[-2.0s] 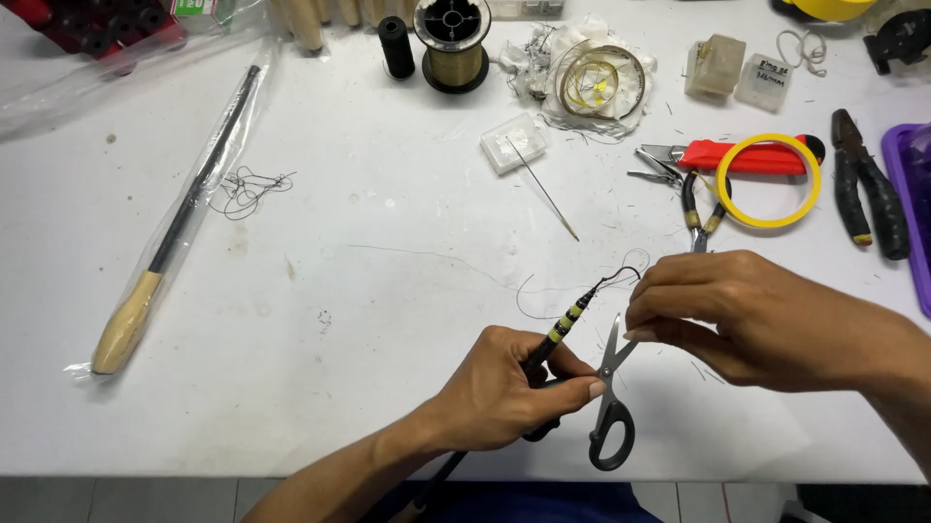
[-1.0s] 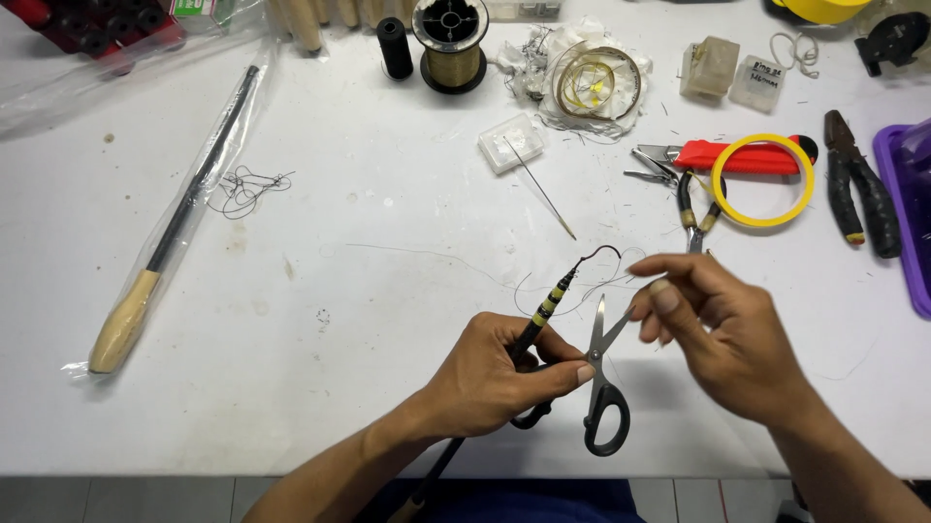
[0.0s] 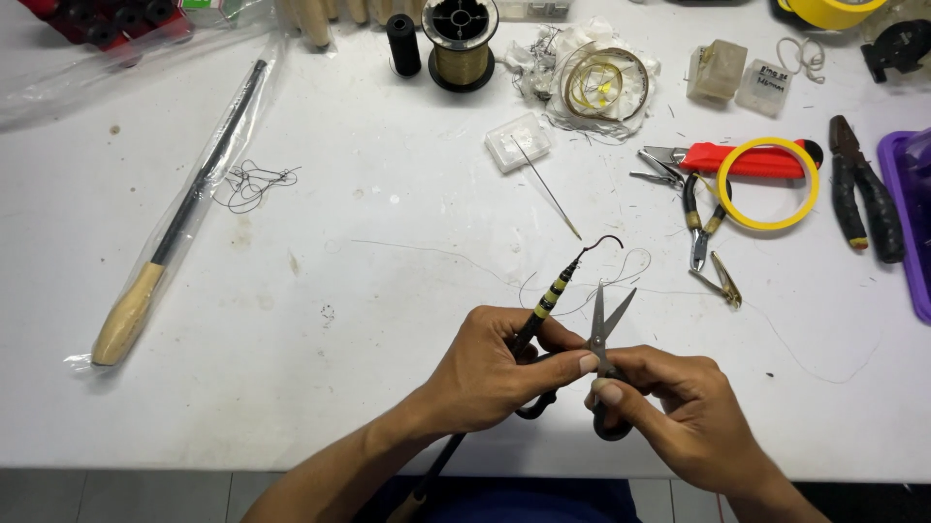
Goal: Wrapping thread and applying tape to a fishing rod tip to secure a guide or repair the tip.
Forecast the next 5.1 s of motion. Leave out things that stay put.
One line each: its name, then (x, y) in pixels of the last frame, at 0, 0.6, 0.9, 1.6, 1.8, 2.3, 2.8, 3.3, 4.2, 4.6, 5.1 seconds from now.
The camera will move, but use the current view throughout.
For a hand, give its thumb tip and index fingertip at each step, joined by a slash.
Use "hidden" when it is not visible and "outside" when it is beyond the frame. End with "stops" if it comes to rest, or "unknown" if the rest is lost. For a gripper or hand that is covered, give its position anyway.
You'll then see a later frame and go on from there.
black fishing rod with yellow bands: (528, 331) (522, 319) (520, 318) (525, 325) (524, 321) (530, 309) (534, 312) (536, 314) (541, 314) (538, 316) (554, 329)
black-handled scissors: (595, 360) (619, 350) (618, 341) (615, 359) (656, 332) (803, 247) (832, 250) (882, 242) (867, 241) stops
thin yellow tape roll: (767, 183) (767, 183) (767, 183) (767, 183) (767, 183) (767, 183) (767, 183) (767, 183) (776, 185) (831, 149) (709, 198)
left hand: (594, 359)/(589, 364) (591, 351)/(585, 337) (587, 346)/(587, 325) (589, 339)/(582, 316) (567, 323)/(554, 311) (557, 309)/(551, 320) (562, 313)/(555, 321) (563, 315)/(558, 325) (565, 316)/(573, 303) (565, 317)/(556, 305) (580, 330)/(571, 315)
right hand: (603, 387)/(582, 372) (678, 377)/(624, 344) (658, 371)/(610, 332) (576, 389)/(595, 308) (618, 350)/(656, 291) (804, 277)/(820, 217) (780, 273)/(845, 222) (826, 243)/(865, 253) (730, 218)/(744, 214) (773, 187)/(791, 183) (722, 237)/(719, 246)

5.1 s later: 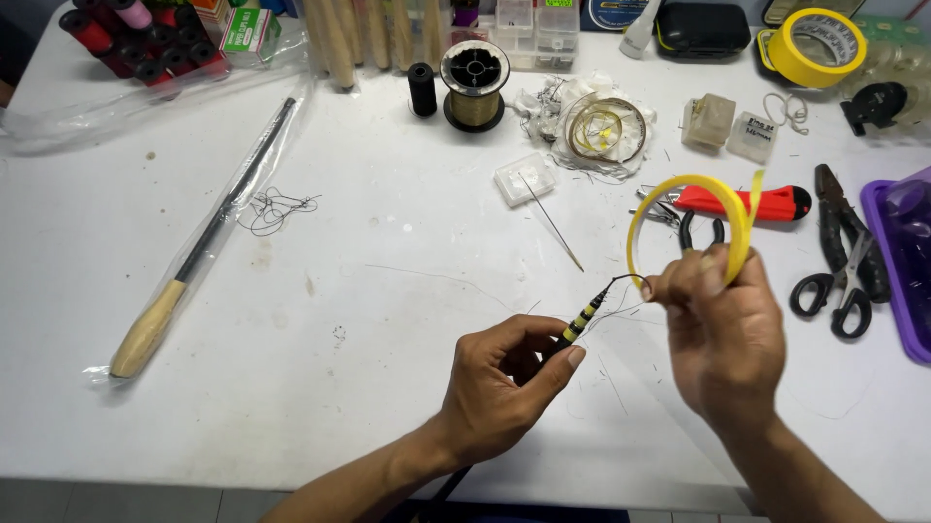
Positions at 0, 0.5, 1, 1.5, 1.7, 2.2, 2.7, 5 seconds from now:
black fishing rod with yellow bands: (553, 353) (561, 364) (596, 344) (569, 340) (560, 325) (551, 330) (547, 333) (532, 319)
thin yellow tape roll: (688, 235) (628, 279) (664, 259) (662, 267) (645, 287) (619, 329) (617, 330) (541, 329)
left hand: (577, 355)/(570, 340) (590, 365)/(574, 356) (592, 361)/(552, 387) (580, 348)/(579, 344) (565, 336)/(568, 324) (564, 338)/(554, 297) (560, 336)/(562, 300) (542, 305)/(555, 339)
right hand: (708, 271)/(706, 280) (600, 331)/(648, 323) (626, 309)/(688, 298) (665, 302)/(668, 318) (693, 324)/(654, 343) (645, 343)/(621, 342) (641, 345)/(619, 339) unknown

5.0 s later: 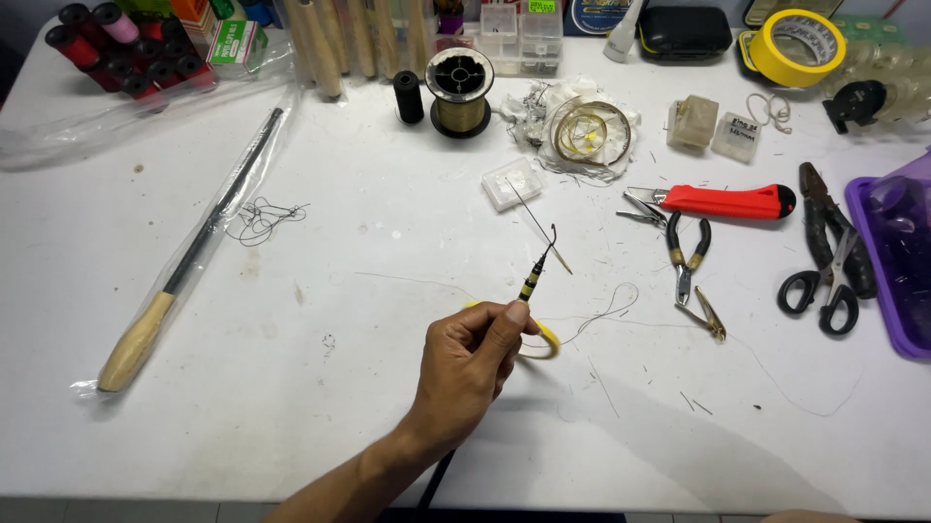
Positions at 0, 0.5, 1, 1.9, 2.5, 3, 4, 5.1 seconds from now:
thin yellow tape roll: (516, 328) (558, 357) (513, 302) (597, 310) (599, 321) (592, 322) (612, 326) (620, 314)
left hand: (520, 305)/(536, 339) (523, 307)/(539, 339) (519, 306)/(536, 338) (532, 330)/(520, 303) (524, 329)/(521, 297) (536, 330)/(540, 312) (519, 324)/(510, 296) (535, 340)/(514, 328)

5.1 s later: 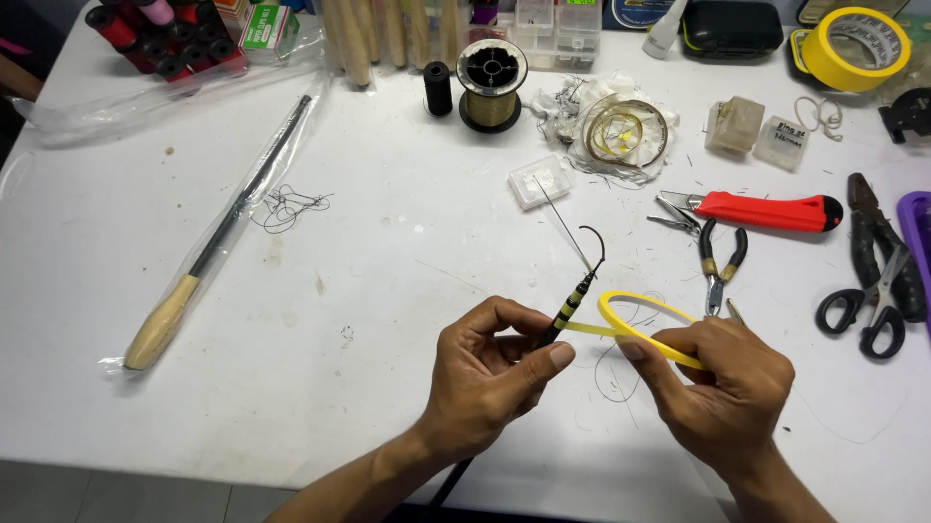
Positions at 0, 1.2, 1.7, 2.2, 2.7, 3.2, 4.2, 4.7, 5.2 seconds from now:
black fishing rod with yellow bands: (543, 343) (572, 357) (573, 365) (542, 361) (528, 360) (529, 363) (541, 374) stops
black-handled scissors: (873, 302) (873, 302) (873, 302) (873, 302) (878, 304) (874, 302) (661, 346) (682, 325) (811, 258)
thin yellow tape roll: (658, 330) (651, 337) (642, 342) (623, 364) (585, 374) (566, 380) (588, 396) (593, 389) (594, 384)
left hand: (567, 352)/(545, 338) (572, 350)/(598, 368) (576, 352)/(591, 388) (585, 354)/(572, 351) (569, 355)/(563, 365) (568, 360)/(563, 369) (585, 368)/(583, 372) stops
right hand: (628, 337)/(655, 356) (619, 345)/(668, 389) (610, 348)/(657, 389) (618, 388)/(619, 406) (839, 298)/(894, 292) (842, 318)/(900, 297) (724, 388)/(676, 330) (751, 352)/(702, 310) (791, 273)/(826, 249)

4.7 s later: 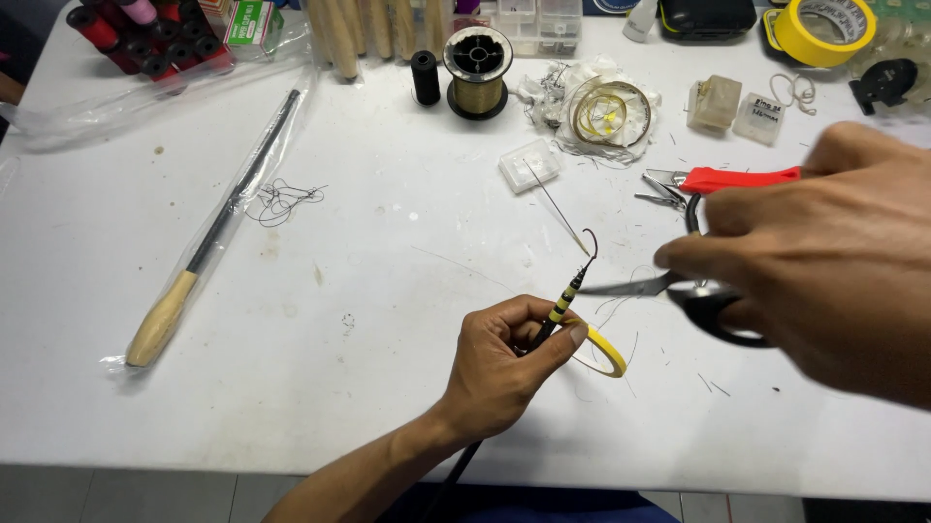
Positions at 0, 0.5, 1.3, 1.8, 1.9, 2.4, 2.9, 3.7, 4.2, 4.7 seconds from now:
black fishing rod with yellow bands: (541, 336) (540, 334) (539, 325) (549, 329) (561, 330) (584, 334) (576, 361) (590, 366) (594, 366) (585, 368)
black-handled scissors: (672, 285) (792, 224) stops
thin yellow tape roll: (591, 346) (590, 341) (721, 222) (798, 234) stops
left hand: (581, 329)/(579, 333) (581, 327)/(579, 330) (554, 329)/(553, 271) (564, 333)/(546, 262) (571, 337)/(551, 263) (580, 351)/(573, 275) (578, 387)/(562, 401) (610, 388)/(594, 381) (610, 375)/(602, 398) (610, 362)/(593, 379)
right hand: (737, 306)/(691, 270) (773, 239)/(805, 215) (719, 278)/(719, 253) (652, 305)/(630, 278) (614, 327)/(582, 299) (599, 310)/(603, 317) (631, 300)/(620, 303) (635, 340)/(616, 328) stops

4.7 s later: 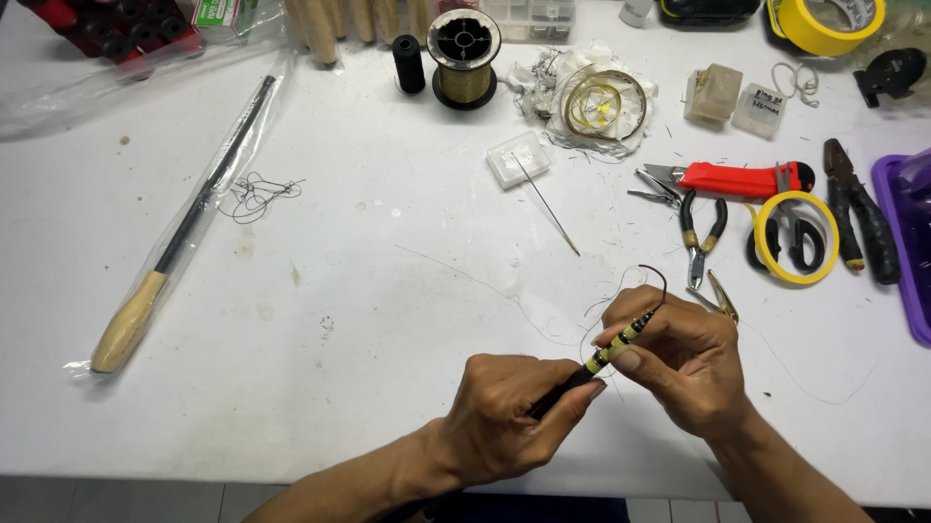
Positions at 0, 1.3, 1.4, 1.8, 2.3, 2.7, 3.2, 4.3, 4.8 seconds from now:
black fishing rod with yellow bands: (567, 385) (577, 388) (577, 387) (572, 388) (586, 395) (589, 401) (591, 399) (563, 351) (565, 360)
left hand: (593, 381)/(575, 397) (596, 387)/(581, 410) (592, 385)/(586, 393) (598, 385)/(600, 394) (604, 402)/(620, 412) (611, 406)/(627, 402) (612, 391)/(596, 387) (580, 358)/(595, 341) (595, 364)/(587, 344)
right hand: (616, 350)/(603, 346) (622, 360)/(606, 347) (619, 358)/(603, 347) (623, 360)/(601, 345) (634, 377)/(619, 364) (633, 383)/(624, 373) (629, 379)/(619, 366) (623, 325)/(612, 324) (611, 333)/(609, 335)

